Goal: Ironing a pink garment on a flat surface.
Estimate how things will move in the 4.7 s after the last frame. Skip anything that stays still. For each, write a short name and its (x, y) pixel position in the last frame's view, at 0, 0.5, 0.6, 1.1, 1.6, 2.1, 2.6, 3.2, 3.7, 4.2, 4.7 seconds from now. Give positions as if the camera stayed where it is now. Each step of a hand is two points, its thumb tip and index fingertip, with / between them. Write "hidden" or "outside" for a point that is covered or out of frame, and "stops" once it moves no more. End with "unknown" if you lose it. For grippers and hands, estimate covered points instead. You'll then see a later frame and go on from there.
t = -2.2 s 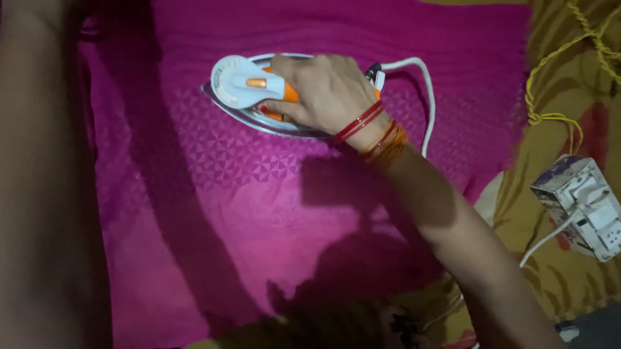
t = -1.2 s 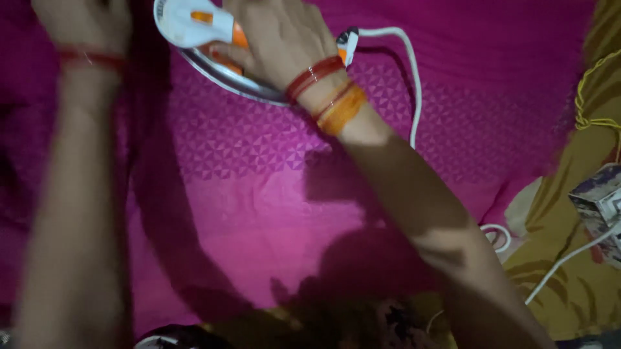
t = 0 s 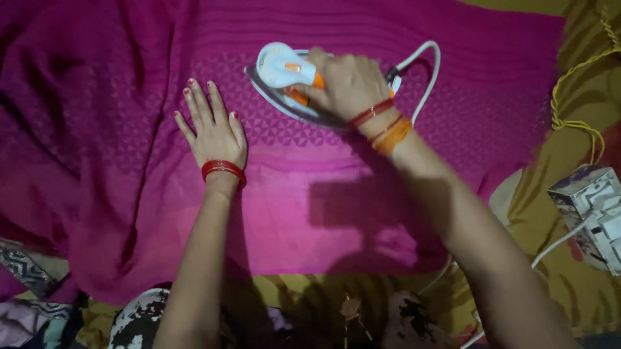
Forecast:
white and orange electric iron: (320, 89) (335, 71) (342, 89) (366, 113) (403, 61) (422, 138) (464, 84) (450, 124) (454, 106) (431, 132) (434, 95)
left hand: (233, 114)/(208, 83) (228, 112)/(203, 80) (229, 110)/(202, 80) (279, 101)/(261, 64) (279, 97)/(262, 62) (277, 95)/(261, 60) (279, 96)/(264, 61) (316, 119)/(317, 85) (359, 246)/(386, 236) (352, 209)/(371, 184) (381, 269)/(404, 257)
right hand: (289, 90)/(310, 62) (312, 64)/(336, 44) (320, 86)/(342, 65) (341, 110)/(362, 89) (380, 45)/(412, 29) (407, 138)/(427, 120) (452, 74)/(484, 62) (439, 114)/(460, 100) (438, 99)/(464, 86) (416, 134)/(427, 114) (421, 87)/(441, 72)

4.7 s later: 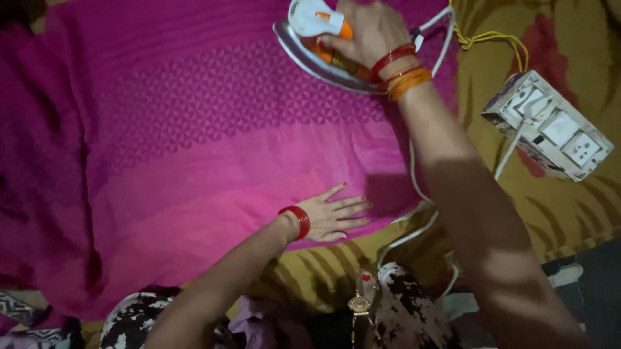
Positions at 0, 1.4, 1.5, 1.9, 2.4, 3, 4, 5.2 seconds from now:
white and orange electric iron: (340, 48) (314, 162) (314, 164) (299, 150) (297, 173) (293, 180) (305, 189) (282, 232)
pink patterned garment: (235, 134) (235, 134) (235, 134) (205, 154) (200, 169) (190, 181) (201, 188) (236, 213)
left hand: (345, 234)/(366, 217) (260, 201)/(244, 175) (258, 208)/(248, 188) (270, 249)/(274, 245) (255, 243)/(257, 242) (243, 249)/(243, 245) (234, 240)/(238, 250) (184, 266)/(191, 268)
right hand: (323, 43)/(339, 21) (305, 168)/(314, 146) (305, 169)/(311, 147) (282, 155)/(291, 135) (293, 177)/(290, 157) (292, 192)/(288, 176) (303, 197)/(300, 174) (282, 246)/(271, 220)

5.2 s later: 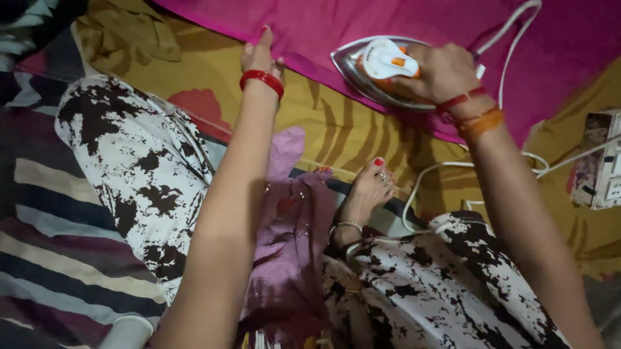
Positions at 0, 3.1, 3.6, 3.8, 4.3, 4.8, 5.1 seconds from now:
white and orange electric iron: (403, 73) outside outside outside outside outside outside
pink patterned garment: (369, 19) outside stops
left hand: (264, 27)/(252, 40) outside outside outside outside outside outside
right hand: (392, 84)/(403, 53) outside outside outside outside outside outside

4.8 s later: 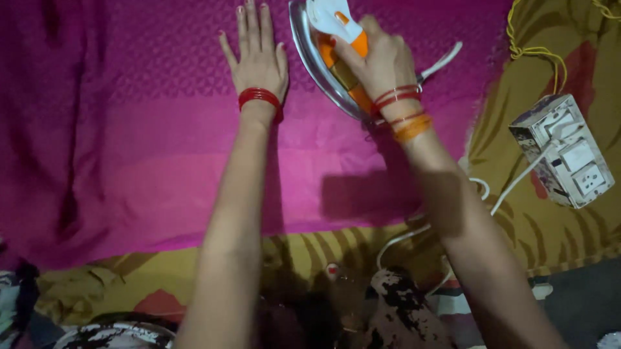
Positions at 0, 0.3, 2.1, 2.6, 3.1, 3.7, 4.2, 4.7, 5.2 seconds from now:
white and orange electric iron: (344, 58) (364, 18) hidden (461, 32) outside (395, 34) outside (330, 29) outside
left hand: (279, 45)/(260, 3) (278, 45)/(257, 1) (278, 34)/outside (279, 30)/outside (284, 31)/outside (284, 27)/outside (291, 25)/outside (219, 42)/outside (219, 46)/(201, 1)
right hand: (334, 41)/(360, 32) outside unknown

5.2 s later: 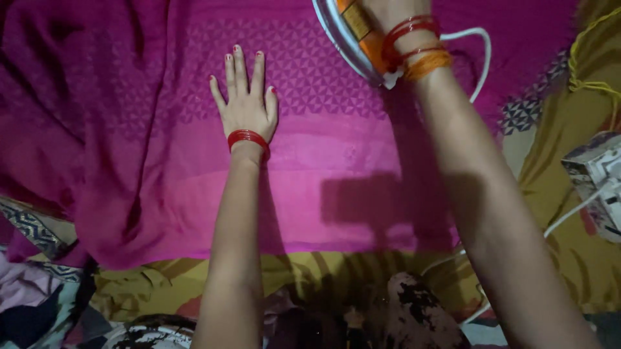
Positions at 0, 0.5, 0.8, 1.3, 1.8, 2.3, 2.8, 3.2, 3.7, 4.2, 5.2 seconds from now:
white and orange electric iron: (364, 29) (328, 77) (346, 96) (361, 132) (354, 62) (322, 118) (328, 87) (335, 25) (316, 98) (320, 40) (329, 121)
left hand: (269, 88)/(258, 51) (271, 85)/(251, 48) (274, 80)/(258, 43) (278, 80)/(260, 44) (277, 84)/(264, 47) (273, 79)/(261, 43) (276, 70)/(267, 35) (278, 56)/(266, 19) (277, 58)/(268, 18) (276, 53)/(268, 15) (311, 72)/(289, 44)
right hand: outside (314, 69)/(336, 48) (321, 95)/(337, 62) (345, 135)/(361, 107) (345, 43)/(367, 33) (308, 98)/(335, 90) (315, 64)/(342, 61) outside (306, 82)/(318, 85) (314, 8)/(324, 20) (344, 97)/(347, 87)

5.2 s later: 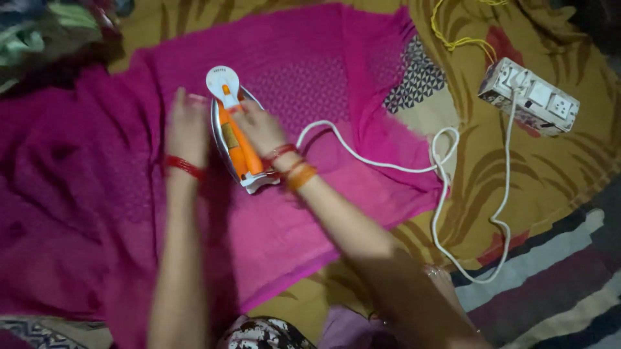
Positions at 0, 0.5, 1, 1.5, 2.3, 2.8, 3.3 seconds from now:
white and orange electric iron: (241, 134) (267, 102) (309, 102) (322, 108) (326, 117) (310, 133) (310, 131)
pink patterned garment: (209, 179) (224, 164) (253, 165) (263, 157) (278, 152) (267, 157) hidden
left hand: (208, 103)/(183, 90) (262, 108)/(246, 63) (303, 104)/(314, 60) (320, 112)/(332, 71) (334, 104)/(330, 80) (321, 130)/(302, 119) (324, 143)/(307, 127)
right hand: (241, 110)/(243, 102) (368, 113)/(380, 114) (455, 118)/(456, 121) (453, 169)/(468, 162) (457, 93)/(459, 94) (409, 58)/(415, 56) unknown

